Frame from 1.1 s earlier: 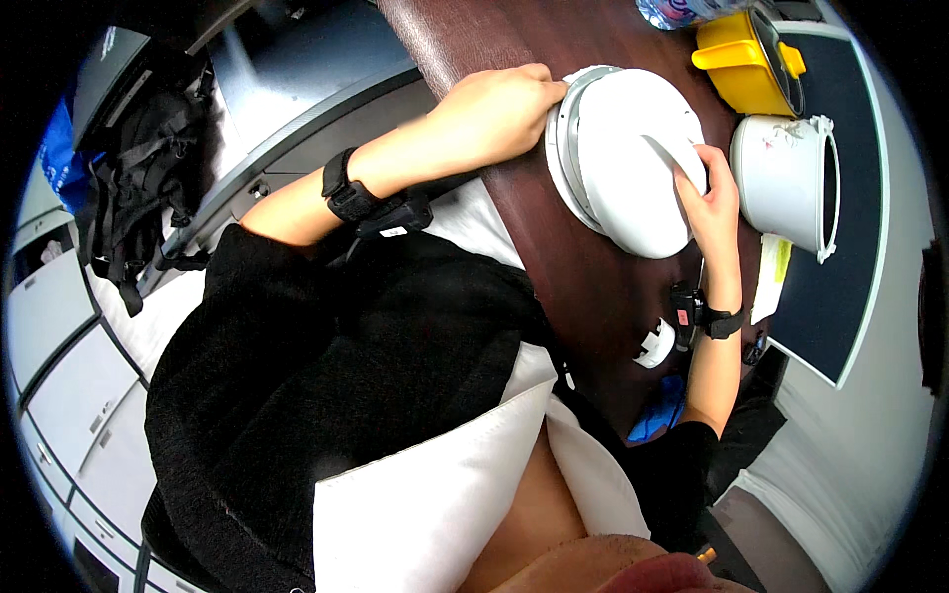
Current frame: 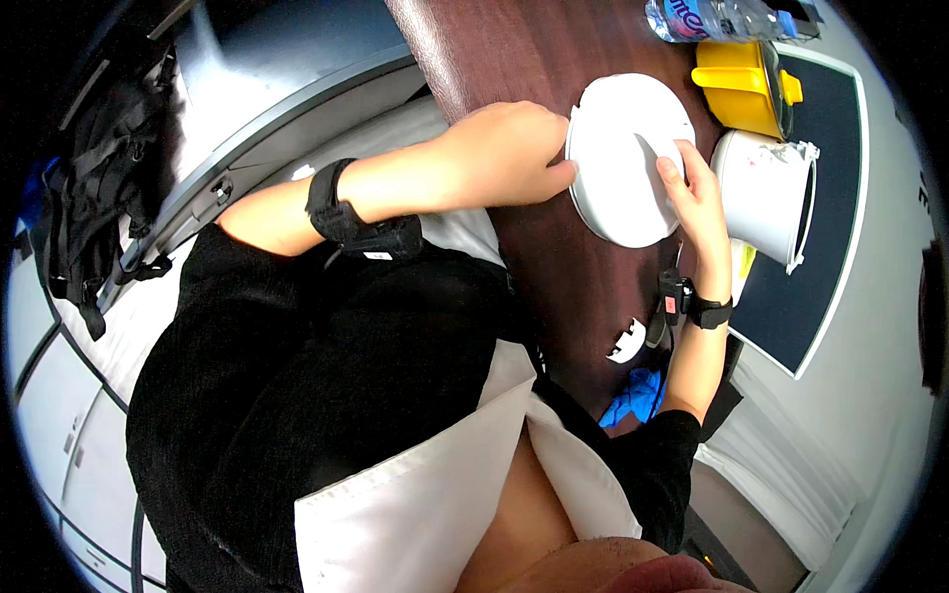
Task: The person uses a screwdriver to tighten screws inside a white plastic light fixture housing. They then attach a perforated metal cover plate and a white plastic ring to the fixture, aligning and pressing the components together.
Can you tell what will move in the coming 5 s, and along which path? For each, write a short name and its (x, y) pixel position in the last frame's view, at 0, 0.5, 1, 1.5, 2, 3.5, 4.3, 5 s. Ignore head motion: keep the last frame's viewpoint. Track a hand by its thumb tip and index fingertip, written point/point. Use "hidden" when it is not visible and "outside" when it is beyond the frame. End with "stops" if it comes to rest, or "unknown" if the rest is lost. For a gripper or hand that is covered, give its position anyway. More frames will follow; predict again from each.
white plastic domed housing with handle: (632, 159) (635, 162) (640, 169) (643, 172) (701, 207) (713, 259) (699, 254) (661, 212)
white plastic ring: (578, 151) hidden hidden hidden hidden (705, 216) (661, 148) (651, 171)
perforated metal cover plate: hidden hidden hidden hidden hidden (725, 245) (668, 202) hidden
left hand: (567, 163)/(560, 140) (585, 154)/(597, 150) (614, 148)/(608, 153) (616, 153)/(612, 152) (717, 229)/(717, 197) (707, 228)/(722, 195) (670, 147)/(668, 126) (695, 145)/(693, 153)
right hand: (658, 160)/(666, 145) (665, 162)/(663, 150) (662, 171)/(671, 154) (665, 175)/(675, 156) (706, 202)/(714, 188) (712, 264)/(729, 250) (682, 287)/(695, 276) (662, 258)/(663, 257)

